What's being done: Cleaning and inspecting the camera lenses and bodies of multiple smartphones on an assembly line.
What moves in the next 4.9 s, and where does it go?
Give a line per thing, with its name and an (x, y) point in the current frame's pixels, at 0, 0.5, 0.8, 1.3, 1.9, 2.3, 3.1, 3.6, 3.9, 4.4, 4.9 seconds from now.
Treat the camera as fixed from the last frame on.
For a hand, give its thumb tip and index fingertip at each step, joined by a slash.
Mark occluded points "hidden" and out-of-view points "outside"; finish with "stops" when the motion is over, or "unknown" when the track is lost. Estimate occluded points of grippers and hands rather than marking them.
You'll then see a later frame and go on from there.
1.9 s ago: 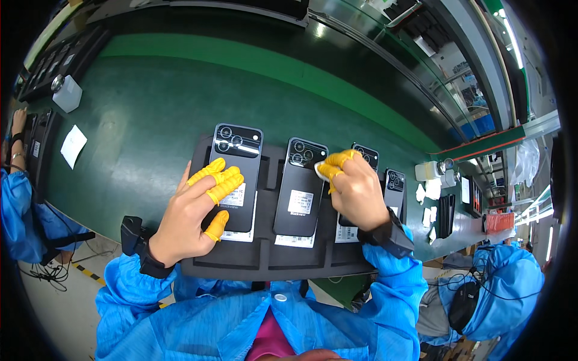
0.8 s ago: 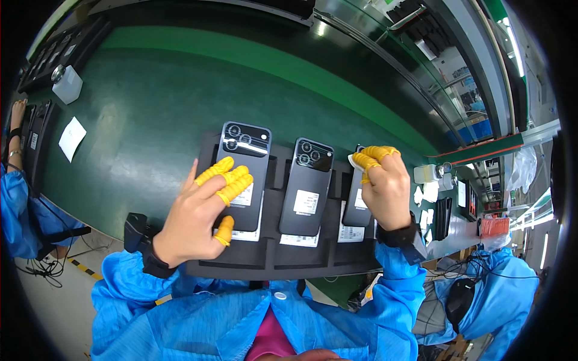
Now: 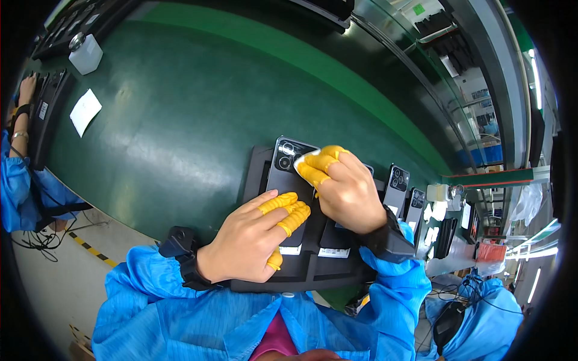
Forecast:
white cleaning wipe: (302, 162) (301, 163) (278, 155) (303, 154) (311, 151) (281, 154) (322, 165) (310, 178) (323, 145) (331, 173) (315, 155)
left hand: (271, 251)/(302, 211) (285, 238)/(305, 212) (283, 237)/(302, 214) (287, 238)/(304, 216) (286, 239)/(306, 214) (281, 241)/(303, 214) (281, 237)/(304, 212) stops
right hand: (317, 186)/(305, 167) (315, 188)/(303, 168) (296, 189)/(290, 169) (322, 163)/(311, 150) (331, 158)/(319, 145) (303, 169)/(293, 156) (338, 177)/(331, 162) (327, 193)/(318, 176) (336, 156)/(329, 144) (344, 185)/(337, 172) (332, 173)/(320, 158)

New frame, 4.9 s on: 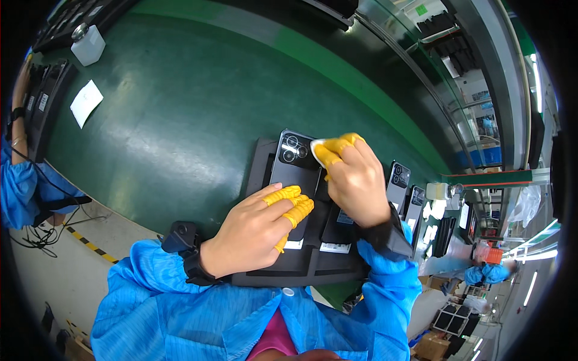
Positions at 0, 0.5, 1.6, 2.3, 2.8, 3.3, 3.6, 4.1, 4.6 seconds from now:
white cleaning wipe: (317, 149) (343, 141) (332, 169) (385, 155) (507, 63) hidden hidden hidden hidden
dark gray smartphone: (294, 182) (294, 182) (294, 182) (294, 182) (294, 182) (294, 182) (294, 182) (294, 182) (246, 153)
dark gray smartphone: (415, 210) (415, 210) (415, 210) (415, 210) (415, 210) (415, 210) (415, 210) (387, 214) (406, 233)
left hand: (284, 229)/(307, 206) (285, 230)/(306, 208) (283, 231)/(304, 207) (283, 225)/(305, 205) (282, 216)/(304, 199) (279, 263)/(301, 248) (260, 253)/(273, 241) (202, 219)/(239, 192) (291, 107)/(256, 78)
right hand: (333, 168)/(322, 152) (354, 152)/(349, 141) (347, 182)/(338, 167) (403, 169)/(399, 153) (512, 69)/(509, 60) (437, 243)/(444, 236) (405, 251)/(407, 250) (395, 181)/(418, 173) (412, 210)/(443, 203)

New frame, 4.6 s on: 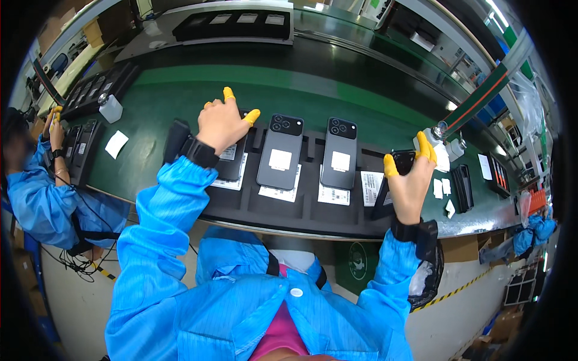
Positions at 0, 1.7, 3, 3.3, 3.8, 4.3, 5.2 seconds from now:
dark gray smartphone: (232, 158) (269, 181) (264, 135) (222, 126) (225, 178) (222, 162) (222, 162)
dark gray smartphone: (281, 153) (281, 153) (281, 153) (281, 153) (281, 153) (281, 153) (302, 168)
dark gray smartphone: (340, 153) (340, 153) (340, 153) (340, 153) (340, 153) (338, 156) (351, 176)
dark gray smartphone: (393, 183) (375, 186) (363, 142) (401, 142) (382, 187) hidden hidden
left hand: (252, 115)/(225, 105) (272, 184)/(262, 123) (236, 116)/(272, 128) (233, 104)/(213, 82) (245, 152)/(222, 125) (270, 120)/(252, 113) (302, 193)/(315, 130)
right hand: (390, 160)/(417, 139) (376, 184)/(399, 143) (396, 138)/(372, 131) (390, 138)/(430, 117) (367, 176)/(390, 151) (318, 125)/(349, 105) (329, 205)/(376, 130)

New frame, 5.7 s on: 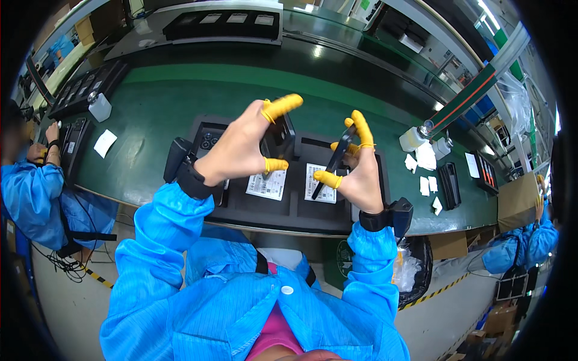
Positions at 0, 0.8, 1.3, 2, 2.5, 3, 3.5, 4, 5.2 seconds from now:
dark gray smartphone: (278, 140) (269, 118) (267, 116) (270, 160) (263, 174) stops
dark gray smartphone: (334, 162) (355, 138) (357, 134) (325, 173) (322, 183) stops
black foam phone tray: (296, 176) (296, 176) (296, 176) (296, 176) (296, 176) (288, 175) (287, 174) (287, 173) (321, 175)
left hand: (279, 167)/(293, 102) (234, 90)/(260, 105) (236, 103)/(272, 115) (287, 164)/(272, 121) (236, 139)/(222, 120) (182, 182)/(175, 169) (183, 182)/(177, 170) (181, 182)/(175, 172) (176, 177)/(164, 165)
right hand: (317, 177)/(351, 117) (383, 125)/(351, 123) (379, 128)/(344, 123) (309, 174)/(341, 133) (377, 164)/(392, 159) (389, 204)/(396, 201) (389, 204)/(396, 201) (389, 204)/(396, 202) (366, 205)/(377, 199)

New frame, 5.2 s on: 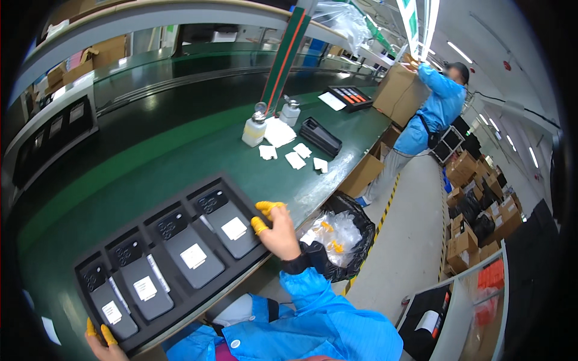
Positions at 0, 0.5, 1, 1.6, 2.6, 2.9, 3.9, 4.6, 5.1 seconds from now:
dark gray smartphone: (108, 301) (108, 301) (61, 269) hidden hidden hidden hidden hidden hidden
dark gray smartphone: (141, 277) (141, 277) (84, 243) hidden hidden hidden hidden hidden hidden
dark gray smartphone: (186, 246) (186, 246) (119, 212) hidden hidden hidden hidden hidden hidden
dark gray smartphone: (227, 221) (227, 221) (153, 184) hidden hidden hidden hidden hidden hidden
black foam phone tray: (165, 264) (125, 272) (105, 225) (187, 91) stops
left hand: (102, 323)/(89, 319) (78, 334)/(69, 333) (52, 289)/(43, 283) (122, 183)/(120, 168) (110, 209)/(111, 195) (112, 211)/(110, 194) (117, 213)/(118, 199) (124, 211)/(125, 197) (113, 201)/(115, 189)
right hand: (253, 221)/(258, 207) (213, 233)/(212, 214) (189, 186)/(189, 172) (176, 192)/(166, 184) (152, 204)/(150, 194) (157, 205)/(153, 195) (160, 207)/(157, 196) (169, 206)/(163, 195) (170, 208)/(165, 196)

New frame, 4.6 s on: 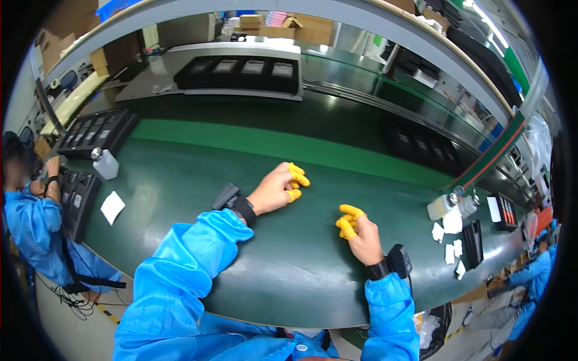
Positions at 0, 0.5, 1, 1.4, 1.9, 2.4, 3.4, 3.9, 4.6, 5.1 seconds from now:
black foam phone tray: (238, 74) (238, 74) (243, 74) (243, 77) (241, 153) (305, 251) (283, 277) (289, 271) (289, 264) (289, 264)
left hand: (295, 194)/(306, 184) (291, 178)/(299, 170) (265, 90)/(270, 78) (243, 82)/(243, 75) (214, 173)/(219, 164) (347, 304)/(376, 266) (150, 262)/(143, 252) (156, 260)/(149, 249) (107, 218)/(96, 200) (214, 216)/(208, 210)
right hand: (342, 223)/(341, 210) (341, 225)/(343, 212) (337, 241)/(339, 227) (328, 228)/(329, 218) (353, 205)/(353, 194) (428, 214)/(425, 206) (397, 286)/(409, 279) (400, 287)/(411, 281) (393, 251)/(402, 244) (354, 239)/(361, 232)

